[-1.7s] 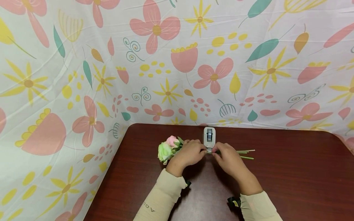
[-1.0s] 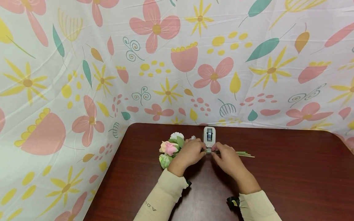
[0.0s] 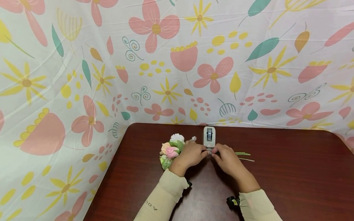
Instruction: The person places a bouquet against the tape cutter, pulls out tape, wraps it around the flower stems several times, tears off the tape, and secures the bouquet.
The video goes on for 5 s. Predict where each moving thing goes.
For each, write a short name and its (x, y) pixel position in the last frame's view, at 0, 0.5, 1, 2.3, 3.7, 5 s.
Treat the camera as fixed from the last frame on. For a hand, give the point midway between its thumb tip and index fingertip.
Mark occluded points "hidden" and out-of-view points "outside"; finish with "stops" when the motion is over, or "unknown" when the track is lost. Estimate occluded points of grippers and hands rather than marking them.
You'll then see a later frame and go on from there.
right hand: (218, 154) (218, 156) (217, 147) (216, 147) (216, 147) (217, 151)

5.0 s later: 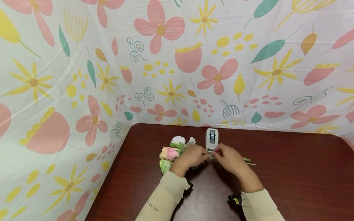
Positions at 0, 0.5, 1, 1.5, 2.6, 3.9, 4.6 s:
bouquet of artificial flowers: (179, 152) (176, 149) (187, 126) (201, 109) (207, 112) (203, 113) (199, 112)
left hand: (213, 159) (213, 152) (221, 143) (221, 146) (222, 137) stops
right hand: (219, 153) (218, 154) (220, 144) (224, 138) (224, 145) (220, 144) (220, 142)

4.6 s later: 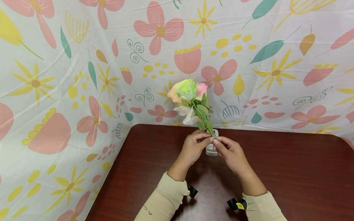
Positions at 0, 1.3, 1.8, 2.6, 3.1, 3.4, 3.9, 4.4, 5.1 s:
bouquet of artificial flowers: (199, 112) (198, 114) (197, 114) (196, 115) (195, 116) (195, 115) (194, 116) (195, 119) (194, 120)

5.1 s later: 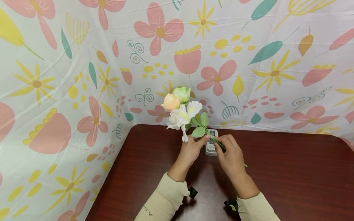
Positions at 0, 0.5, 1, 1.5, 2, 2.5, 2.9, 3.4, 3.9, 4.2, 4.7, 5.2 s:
bouquet of artificial flowers: (194, 120) (194, 120) (202, 113) (216, 105) (227, 104) (243, 105) (244, 107) (253, 113) (252, 124) (250, 128) (244, 137) (241, 139)
left hand: (216, 136) (217, 137) (220, 137) (222, 141) (233, 156) (234, 159) (234, 161) (232, 159) (225, 163) (223, 166) (220, 168) (217, 172)
right hand: (220, 141) (220, 142) (221, 139) (224, 135) (228, 133) (238, 128) (239, 131) (247, 128) (251, 133) (248, 137) (242, 144) (239, 148)

